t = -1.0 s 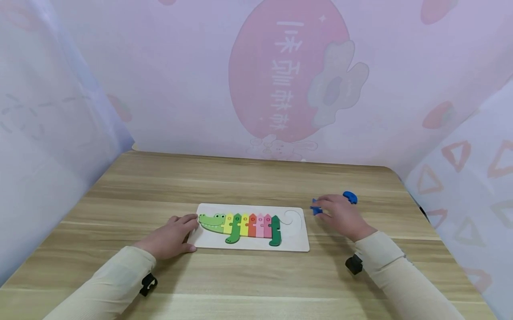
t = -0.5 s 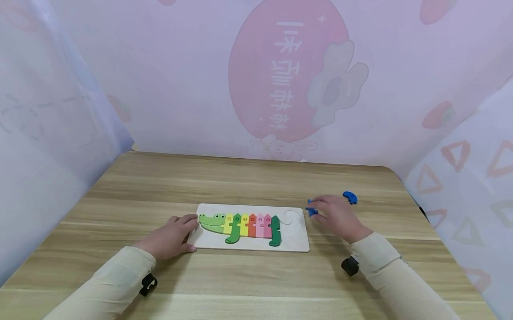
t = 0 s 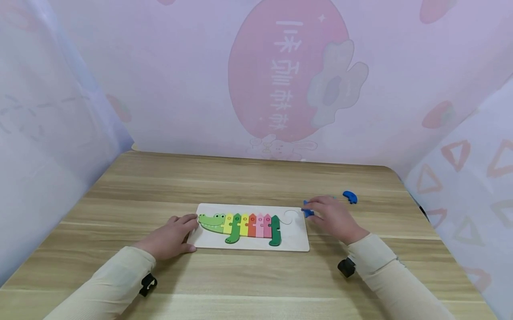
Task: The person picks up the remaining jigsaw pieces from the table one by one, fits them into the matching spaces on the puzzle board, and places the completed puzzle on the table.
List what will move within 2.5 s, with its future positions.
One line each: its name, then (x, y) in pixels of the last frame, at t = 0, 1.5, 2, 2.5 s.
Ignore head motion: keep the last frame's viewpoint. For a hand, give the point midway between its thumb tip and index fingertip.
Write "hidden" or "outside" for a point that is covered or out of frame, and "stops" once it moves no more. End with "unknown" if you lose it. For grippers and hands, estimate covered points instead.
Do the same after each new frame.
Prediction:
blue jigsaw body piece: (308, 210) (295, 215) (292, 218) (289, 221)
right hand: (295, 212) (284, 219) (280, 223) (278, 225)

